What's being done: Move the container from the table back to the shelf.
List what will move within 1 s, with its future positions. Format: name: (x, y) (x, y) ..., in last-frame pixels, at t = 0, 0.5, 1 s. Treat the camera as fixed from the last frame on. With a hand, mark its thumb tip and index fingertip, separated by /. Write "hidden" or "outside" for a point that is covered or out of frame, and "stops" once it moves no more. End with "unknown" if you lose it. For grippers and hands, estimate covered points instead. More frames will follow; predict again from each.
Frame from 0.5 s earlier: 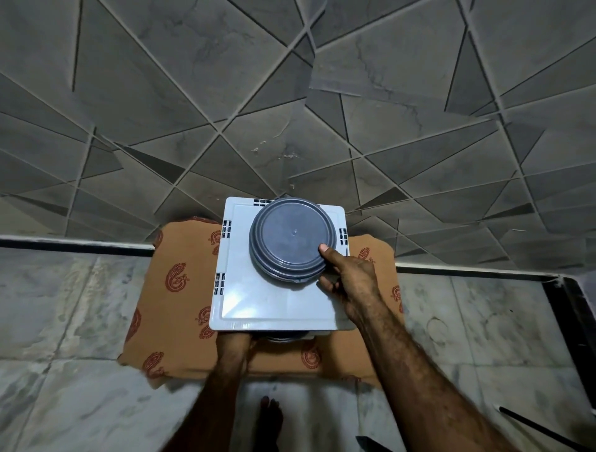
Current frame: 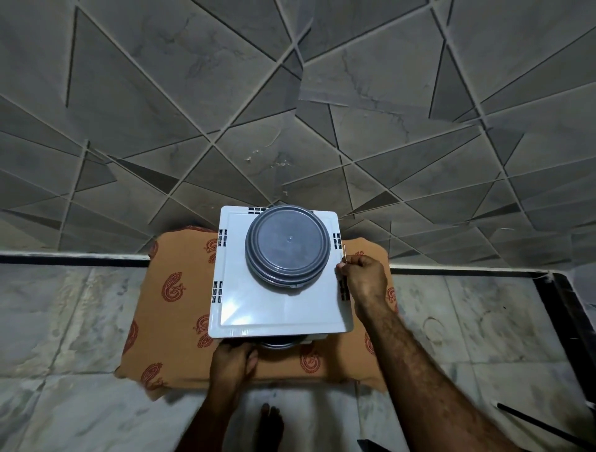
left hand: (255, 346)/(256, 344) (265, 341)/(265, 333) (271, 339)/(274, 341)

